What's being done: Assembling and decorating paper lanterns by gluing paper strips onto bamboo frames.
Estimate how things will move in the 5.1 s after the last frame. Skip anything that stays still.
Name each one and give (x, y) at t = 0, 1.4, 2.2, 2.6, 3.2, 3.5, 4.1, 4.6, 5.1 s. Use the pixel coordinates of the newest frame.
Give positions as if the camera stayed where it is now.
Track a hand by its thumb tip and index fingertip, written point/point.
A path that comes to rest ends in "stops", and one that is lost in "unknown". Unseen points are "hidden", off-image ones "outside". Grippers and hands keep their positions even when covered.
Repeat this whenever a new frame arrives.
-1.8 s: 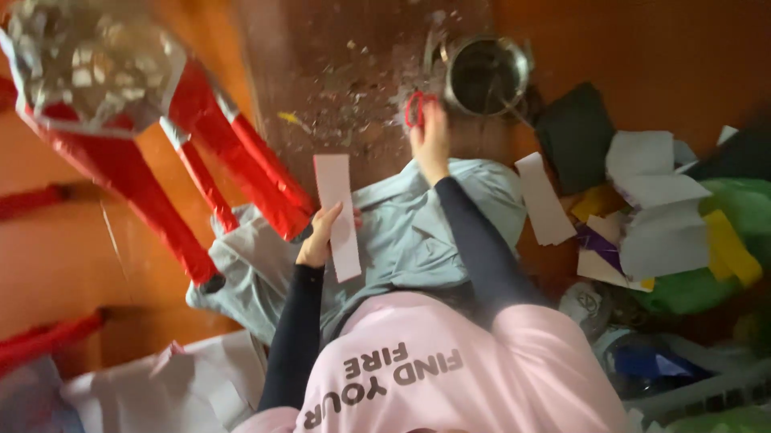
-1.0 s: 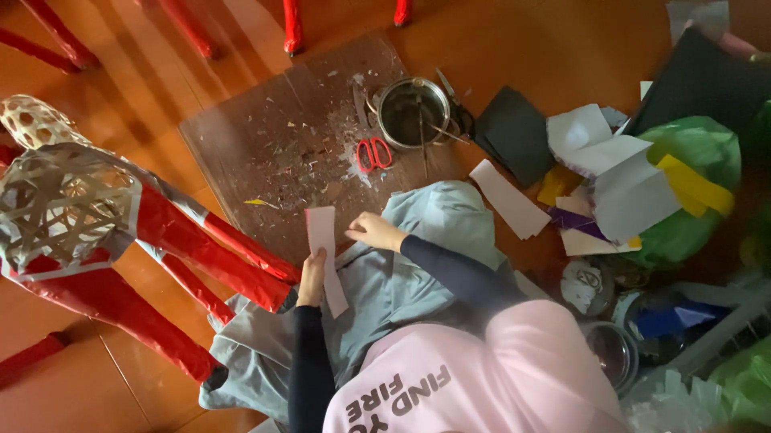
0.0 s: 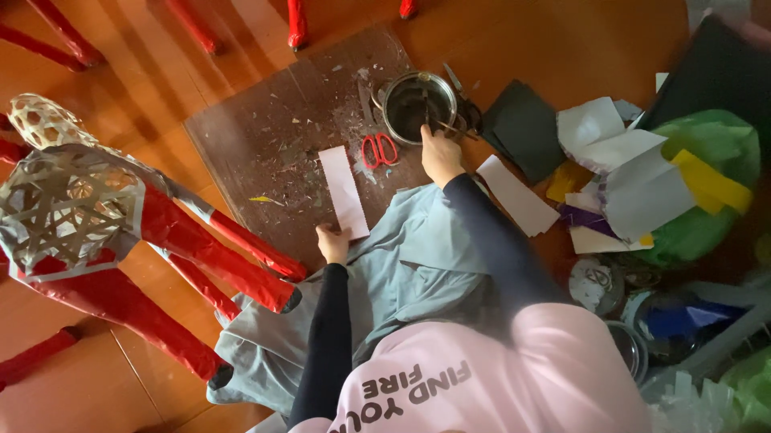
red paper strip with white back: hidden (318, 220) (320, 223) (320, 231) (318, 232) (302, 219) (316, 225) (340, 236) (336, 236)
glue brush stick: (428, 120) (439, 131) (415, 161) (395, 180) (317, 238) (336, 267) (352, 252) (326, 228) (321, 197)
left hand: (345, 224)/(330, 225) (328, 256)/(328, 251) (332, 253)/(335, 242) (331, 259)/(332, 251) (326, 256)/(331, 248) (327, 261)/(332, 254) (338, 257)/(341, 251) (349, 262)/(356, 254) (344, 262)/(353, 256)
right hand: (428, 143)/(426, 128) (441, 148)/(435, 140) (419, 178)/(417, 173) (411, 194)/(400, 192) (353, 242)/(340, 235) (378, 275)/(364, 266) (396, 266)/(385, 254) (368, 243)/(352, 227) (358, 215)/(355, 202)

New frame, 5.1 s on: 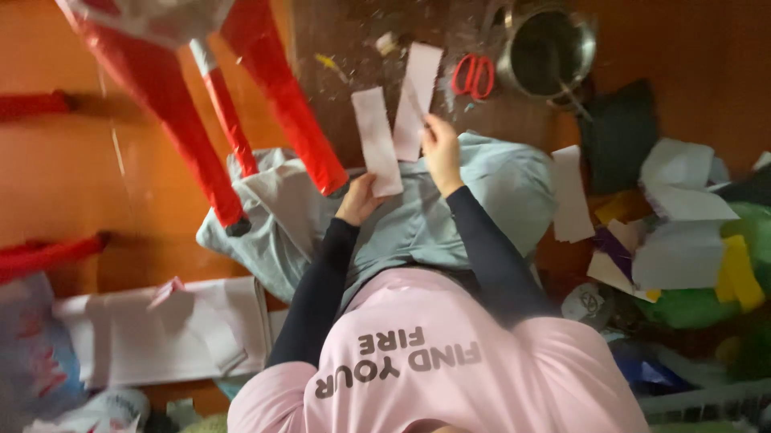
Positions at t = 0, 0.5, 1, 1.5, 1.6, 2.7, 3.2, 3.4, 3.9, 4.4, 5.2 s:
red paper strip with white back: (377, 141) (371, 143) (370, 144) (380, 139) (380, 134) (262, 130) (202, 80) (191, 86) (193, 88) (207, 71) (185, 60)
glue brush stick: (413, 90) (588, 119) stops
bamboo horse frame with red legs: (157, 14) (157, 14) (157, 14) (157, 14) (157, 14) (157, 14) (157, 14) (157, 14) (157, 14) (157, 14) outside
left hand: (374, 172)/(386, 170) (365, 170)/(376, 166) (361, 172)/(372, 167) (376, 184)/(362, 166) (381, 182)/(377, 172) (197, 182)/(190, 175) (115, 122)/(139, 124) (97, 117)/(127, 120) (98, 112)/(131, 119) (115, 91)/(142, 93) (68, 82)/(120, 44)
right hand: (422, 129)/(427, 112) (443, 131)/(433, 134) (400, 198)/(390, 190) (401, 175)/(398, 172) (399, 171)/(397, 158) (354, 46)/(355, 44) (290, 11)/(282, 9) (277, 17)/(278, 28) (276, 28)/(280, 22) (285, 22)/outside (289, 22)/(252, 25)

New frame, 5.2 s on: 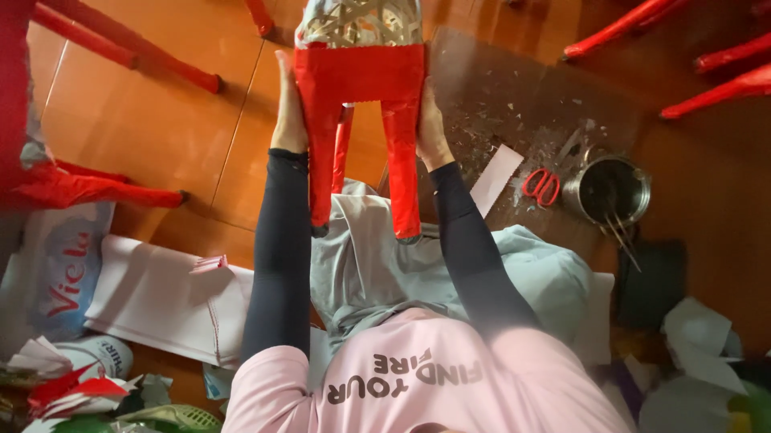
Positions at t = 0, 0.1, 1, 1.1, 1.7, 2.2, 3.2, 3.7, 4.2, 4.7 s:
red paper strip with white back: (360, 75) (368, 70) (384, 55) (385, 54) (398, 52) stops
red paper strip with white back: hidden hidden hidden hidden hidden hidden (466, 183) (438, 184) stops
glue brush stick: (622, 242) (622, 242) (622, 242) (622, 242) (622, 242) (622, 242) (636, 233) (629, 239) (610, 216) (607, 215)
bamboo horse frame with red legs: (360, 26) (369, 21) (371, 10) (373, 9) (387, 17) stops
left hand: (283, 57)/(325, 50) (288, 55)/(339, 61) (288, 65)/(308, 42) (292, 75)/(316, 58) (411, 222)/(426, 221) (454, 191)/(455, 199) (450, 198)/(447, 197) (433, 219)/(434, 212) (418, 198)/(429, 198) (417, 198)/(427, 200)
right hand: (431, 83)/(402, 76) (436, 81)/(409, 74) (416, 64)/(404, 43) (420, 64)/(410, 40) (448, 215)/(461, 206) (454, 213)/(457, 209) (583, 208)/(589, 204) (596, 212)/(598, 209) (602, 214)/(602, 213) (608, 214)/(613, 212)

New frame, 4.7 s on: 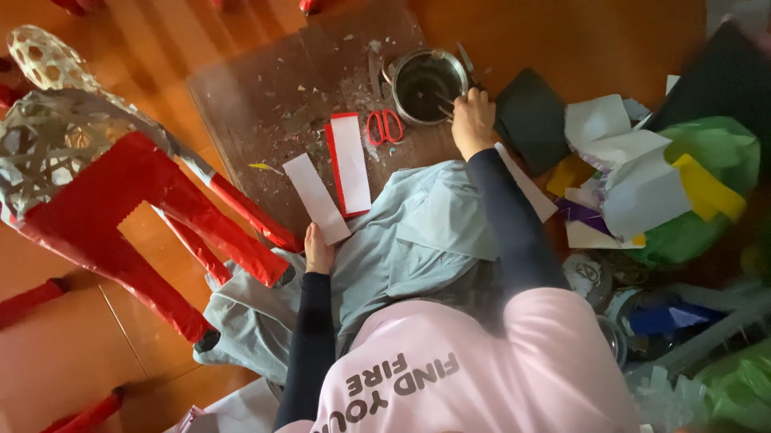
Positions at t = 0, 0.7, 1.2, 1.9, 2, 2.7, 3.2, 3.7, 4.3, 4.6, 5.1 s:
glue brush stick: (451, 115) (435, 108) (411, 119) (413, 115) (412, 115) (413, 104) (411, 104) (411, 104) (412, 107) (381, 124) (325, 177)
left hand: (312, 220)/(322, 214) (317, 220)/(326, 215) (316, 219)/(327, 211) (316, 219)/(327, 212) (317, 219)/(327, 212) (321, 219)/(328, 213) (324, 220)/(328, 214) (325, 219)/(330, 212) (326, 219)/(331, 212) (330, 218)/(330, 211) (337, 223)/(333, 212)
right hand: (457, 107)/(460, 102) (453, 126)/(447, 118) (418, 148)/(416, 134) (422, 143)/(413, 143) (422, 143)/(413, 145) (419, 136)/(420, 134) (418, 138)/(419, 136) (418, 138)/(418, 136) (419, 138)/(420, 138) (401, 153)/(397, 155) (353, 184)/(342, 180)

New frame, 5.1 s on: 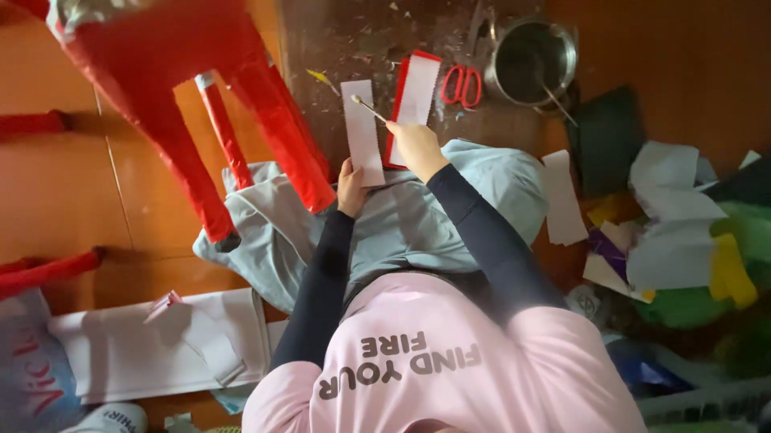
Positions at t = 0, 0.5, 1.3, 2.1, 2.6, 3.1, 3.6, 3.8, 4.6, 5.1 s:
red paper strip with white back: (363, 132) (356, 130) (360, 121) (359, 117) (355, 126) (357, 127) (356, 128) (358, 124) (378, 162) (69, 54)
glue brush stick: (378, 115) (384, 169) (371, 115) (383, 93) (533, 119) stops
left hand: (363, 165)/(363, 152) (361, 170)/(370, 161) (358, 158)/(370, 152) (355, 150)/(362, 149) (348, 156)/(358, 149) (350, 159)/(356, 157) (348, 162)/(359, 157) (349, 156)/(359, 152) (342, 199)/(343, 188) outside
right hand: (398, 131)/(387, 123) (409, 193)/(398, 179) (397, 147)/(386, 124) (394, 118)/(391, 101) (490, 95)/(485, 98) (373, 186)/(364, 182) (379, 173)/(375, 168) (379, 165)/(378, 162) (390, 121)/(386, 121) outside

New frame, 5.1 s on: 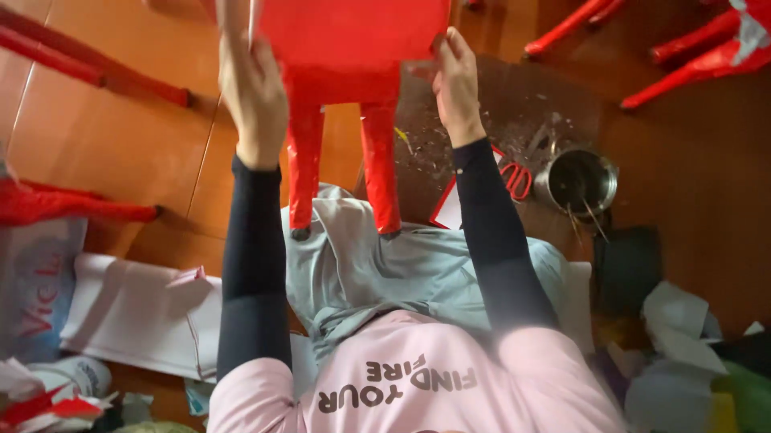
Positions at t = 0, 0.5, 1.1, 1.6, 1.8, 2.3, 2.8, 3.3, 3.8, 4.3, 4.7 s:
stack of red-and-white paper strips: (452, 204) (452, 204) (452, 204) (452, 204) (452, 204) (452, 204) (452, 204) (452, 204) (452, 204) (452, 204) (499, 146)
red paper strip with white back: (352, 30) (327, 45) (319, 47) (317, 41) (314, 42) (325, 30) hidden hidden hidden hidden hidden
bamboo horse frame with red legs: (343, 72) (343, 72) (343, 72) (311, 38) (310, 39) (324, 30) (307, 87) (243, 60) (266, 55) (279, 59) (287, 93)
left hand: (260, 40)/(257, 32) (255, 59)/(248, 21) (251, 60)/(254, 30) (251, 61)/(283, 60) (254, 64)/(276, 51) (261, 115)/(274, 98) (317, 160)/(303, 124) (384, 117)/(387, 86) (368, 109)/(377, 91) (381, 122)/(386, 117) (320, 176)/(321, 167)
right hand: (441, 32)/(422, 30) (397, 47)/(407, 23) (390, 51)/(385, 28) (377, 72)/(361, 70) (380, 63)/(360, 56) (393, 109)/(359, 117) (360, 175)/(362, 159) (335, 193)/(331, 180) (347, 185)/(356, 169) (372, 180)/(380, 168) (463, 193)/(468, 190)

